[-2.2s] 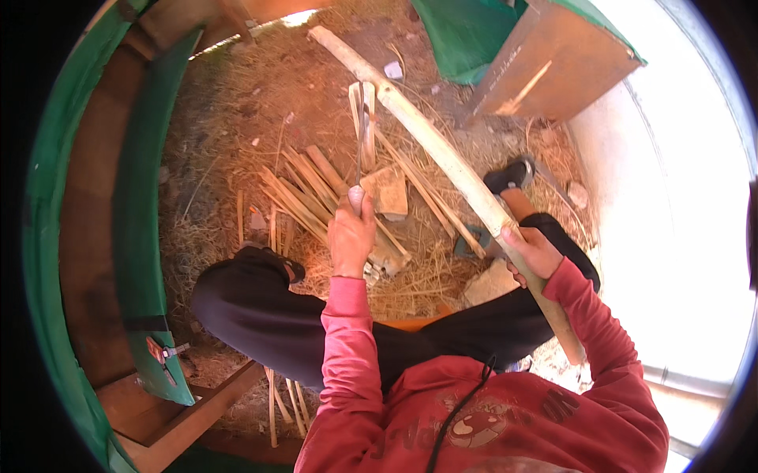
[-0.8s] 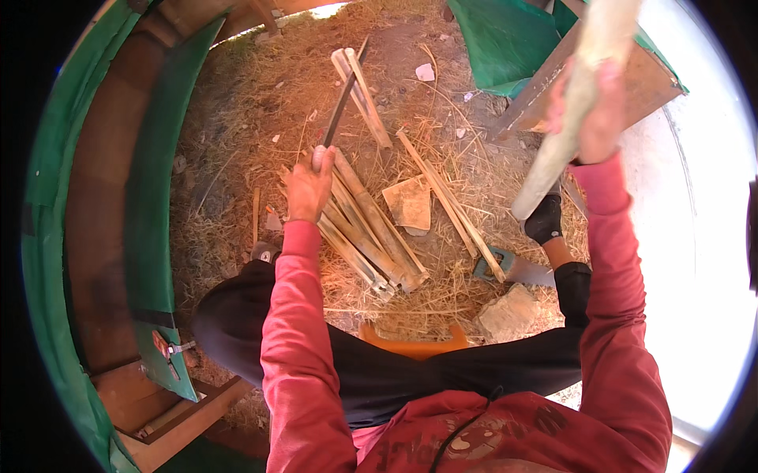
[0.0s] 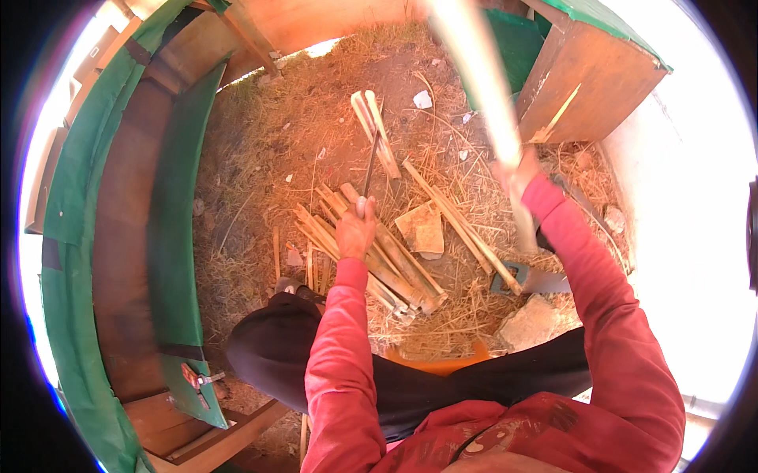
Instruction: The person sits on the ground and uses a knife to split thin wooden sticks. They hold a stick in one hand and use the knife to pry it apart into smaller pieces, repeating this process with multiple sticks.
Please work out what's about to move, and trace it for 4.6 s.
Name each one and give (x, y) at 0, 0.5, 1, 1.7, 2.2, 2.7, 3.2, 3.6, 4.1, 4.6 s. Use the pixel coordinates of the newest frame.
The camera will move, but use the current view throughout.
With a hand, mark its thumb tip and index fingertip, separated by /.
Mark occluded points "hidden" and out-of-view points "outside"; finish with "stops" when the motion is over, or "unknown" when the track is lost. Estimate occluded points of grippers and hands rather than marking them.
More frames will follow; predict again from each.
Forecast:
long knife with pale handle: (370, 171) (379, 178) (383, 184) (392, 209) (392, 209) (392, 209) (392, 209) (392, 209) (374, 219) (424, 236)
long thick bamboo pole: (497, 118) (542, 101) (472, 210) (492, 204) stops
short split bamboo piece: (377, 134) (378, 130) (372, 138) (355, 159) (369, 161) (284, 184) (401, 232) (451, 243) (447, 231) (447, 231)
thin bamboo strip: hidden hidden hidden hidden hidden (456, 211) (503, 202) (496, 189) (472, 174) hidden
left hand: (371, 199)/(361, 208) (383, 201)/(372, 210) (383, 202)/(369, 215) (346, 166)/(340, 163) (373, 151)/(374, 158) (211, 140)/(222, 142) (302, 160)/(321, 169) (395, 174)/(388, 188) (350, 266)/(329, 259) (439, 294)/(442, 298)
right hand: (495, 165)/(503, 161) (517, 131)/(520, 128) (486, 260)/(496, 259) (376, 141)/(374, 139) (382, 166)/(388, 167) (511, 208)/(499, 218) (511, 260)/(514, 256) (508, 238)/(517, 231) (486, 239)/(492, 232) (423, 278)/(437, 277)

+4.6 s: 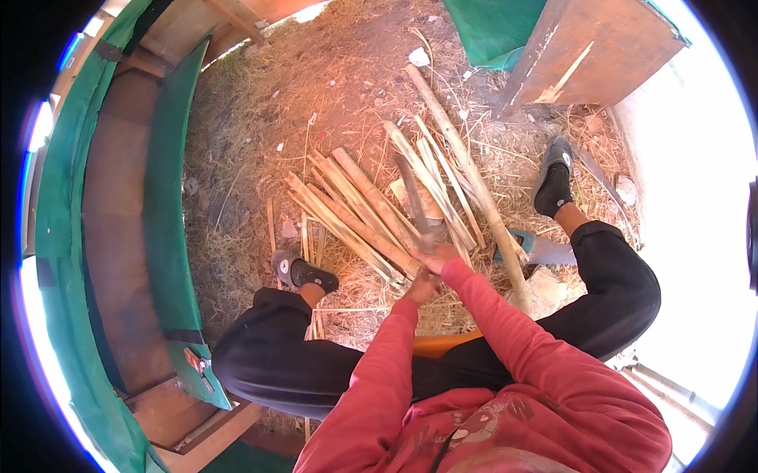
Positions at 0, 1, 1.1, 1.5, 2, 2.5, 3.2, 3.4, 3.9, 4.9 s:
long knife with pale handle: (415, 207) (481, 185) (499, 177) (496, 111) (306, 102) outside hidden hidden (447, 74) hidden
short split bamboo piece: (373, 199) (359, 221) (361, 216) (408, 189) (374, 186) (487, 108) (397, 135) (355, 123) (371, 109) (359, 113)
short split bamboo piece: hidden (365, 233) (364, 225) (383, 172) (352, 193) (219, 275) (292, 228) stops
left hand: (436, 266)/(439, 269) (363, 218)/(366, 216) (357, 216)/(360, 210) (382, 217)/(381, 191) (343, 242)/(351, 246) (229, 295)/(251, 298) (403, 153)/(386, 120) (353, 114)/(343, 112) (370, 108)/(357, 102) (368, 122)/(355, 115)
right hand: (418, 249)/(434, 247) (479, 253)/(479, 250) (478, 247)/(478, 244) (417, 166)/(436, 148) (362, 183)/(359, 146) (462, 77)/(477, 70) (385, 134)/(411, 88) (427, 134)/(436, 106) (418, 192)/(420, 198) (398, 192)/(401, 186)

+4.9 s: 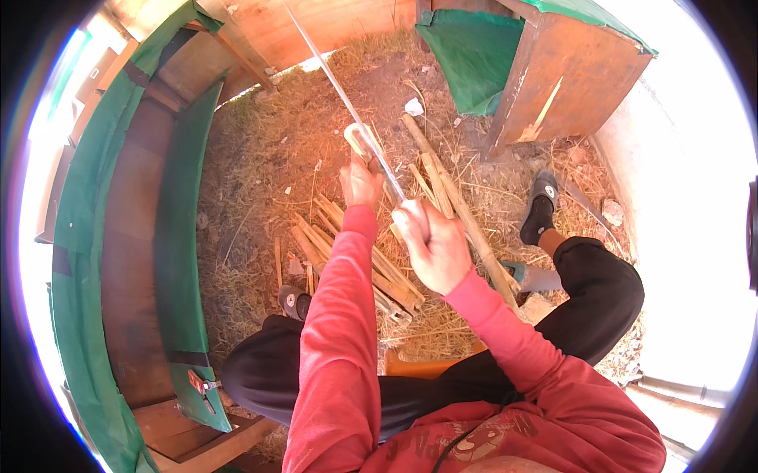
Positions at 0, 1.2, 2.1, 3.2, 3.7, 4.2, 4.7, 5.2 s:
long knife with pale handle: (365, 132) (368, 129) (363, 135) (351, 156) (349, 170) (321, 162) (336, 149) (339, 156)
long thick bamboo pole: (468, 219) (468, 219) (468, 219) (468, 219) (468, 219) (468, 219) (476, 214) (610, 75)
short split bamboo piece: (370, 157) (377, 162) (369, 169) (371, 171) (374, 177) (367, 175) (368, 169) (361, 178)
left hand: (377, 166)/(366, 159) (383, 167)/(373, 166) (366, 162)/(358, 151) (363, 166)/(356, 150) (370, 223)/(368, 209) (348, 229)/(345, 231) (352, 225)/(347, 226) (358, 214)/(351, 216)
right hand: (401, 215)/(404, 213) (403, 221)/(402, 219) (395, 225)/(395, 226) (388, 227)/(390, 219) (389, 223)/(384, 224) (458, 275)/(478, 266) (487, 247)/(494, 231) (595, 38)/(570, 81)

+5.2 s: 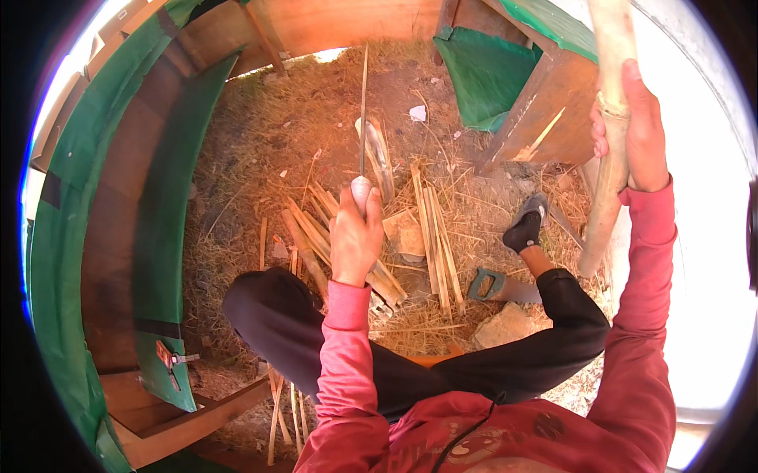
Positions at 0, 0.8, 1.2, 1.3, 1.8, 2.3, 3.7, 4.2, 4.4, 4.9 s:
long knife with pale handle: (362, 136) (372, 136) (355, 154) (362, 143) (366, 149) (342, 134) (335, 146) (337, 170) (353, 164) (360, 184)
long thick bamboo pole: (614, 106) (546, 169) (590, 137) (583, 83) (456, 135) (496, 170) (535, 105) (447, 213) (493, 155) (446, 230)
short split bamboo piece: (379, 160) (385, 158) (366, 152) (374, 143) (371, 136) (352, 129) (335, 133) (320, 138) (341, 128) (340, 137)
left hand: (373, 192)/(361, 196) (383, 193)/(378, 215) (364, 184)/(366, 210) (366, 172)/(366, 201) (369, 172)/(366, 200) (336, 154)/(322, 178) (345, 173)/(333, 200) (344, 196)/(328, 213) (356, 187)/(344, 211) (358, 200)/(344, 219)
right hand: (609, 76)/(582, 106) (558, 169)/(544, 193) (600, 66)/(572, 101) (587, 44)/(561, 65) (486, 159)/(489, 168) (508, 269)/(523, 233) (544, 89)/(537, 94) (471, 260)/(473, 262) (493, 200)/(495, 199) (467, 266)/(474, 264)

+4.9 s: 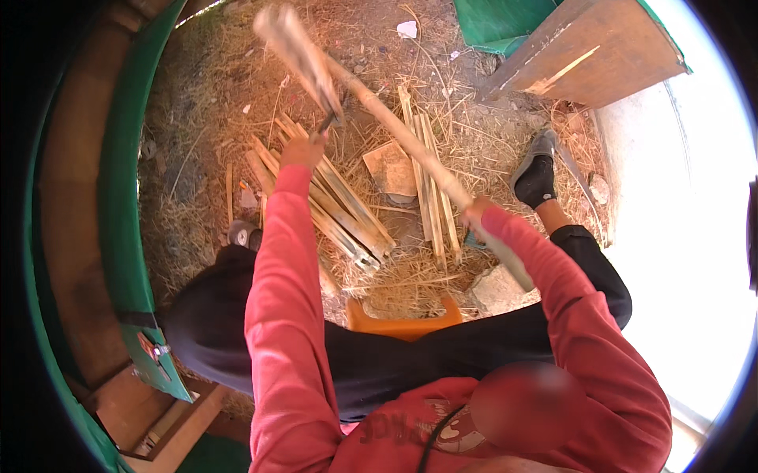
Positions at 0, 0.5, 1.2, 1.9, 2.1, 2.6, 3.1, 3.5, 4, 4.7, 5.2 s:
long knife with pale handle: (330, 116) (330, 131) (341, 144) (341, 144) (341, 144) (341, 144) (368, 152) (378, 155) (390, 140) (408, 13) (365, 46)
long thick bamboo pole: (438, 171) (411, 134) stops
short split bamboo piece: (303, 61) (324, 86) (246, 112) (238, 69) (424, 127) (437, 156) (437, 156) (437, 156) (437, 156) hidden hidden
thin bamboo strip: hidden hidden (399, 118) (461, 151) (446, 118) (461, 144) (483, 159) stops
short split bamboo piece: (265, 183) (265, 183) (265, 183) (265, 183) (265, 183) (265, 183) (265, 183) (284, 223) (237, 178) (320, 66) (334, 73)
left hand: (328, 135)/(313, 158) (334, 150)/(320, 159) (155, 135)/(185, 104) (150, 96)/(212, 63) (491, 192)/(469, 174) (372, 175)/(356, 163) (386, 203)/(377, 201) (300, 220)/(276, 220) (268, 186)/(264, 179) (348, 99)/(339, 94) (346, 103)/(336, 100)
right hand: (463, 212)/(470, 210) (360, 103)/(386, 62) (424, 133)/(422, 132) (525, 208)/(513, 216) (476, 184)/(471, 188) (467, 187)/(477, 186) (395, 195)/(390, 207) (399, 195)/(401, 200) (400, 197)/(403, 194) (407, 155)/(418, 141) (383, 182)/(398, 168)

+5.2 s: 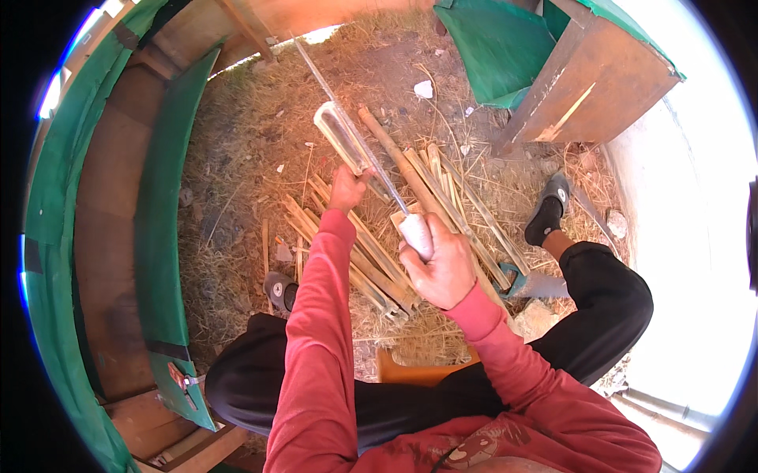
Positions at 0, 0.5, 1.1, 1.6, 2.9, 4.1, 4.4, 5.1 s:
long knife with pale handle: (367, 154) (362, 148) (364, 147) (358, 154) (353, 147) (277, 154) (292, 143) (323, 156)
long thick bamboo pole: (429, 203) (429, 203) (429, 203) (429, 203) (429, 203) (425, 222) (436, 189) (475, 246)
short split bamboo piece: (352, 151) (361, 146) (361, 150) (360, 151) (363, 152) (357, 213) (346, 248) (307, 407)
left hand: (366, 170)/(357, 166) (377, 170)/(368, 163) (379, 171)/(362, 174) (381, 173)/(370, 167) (385, 171)/(368, 169) (316, 231)/(316, 235) (333, 215)/(328, 219) (364, 211)/(359, 214)
right hand: (399, 246)/(411, 233) (397, 237)/(411, 233) (402, 232)/(416, 229) (398, 233)/(410, 231) (395, 229)/(410, 227) (450, 278)/(461, 263) (458, 252)/(462, 229) (498, 281)/(506, 273)

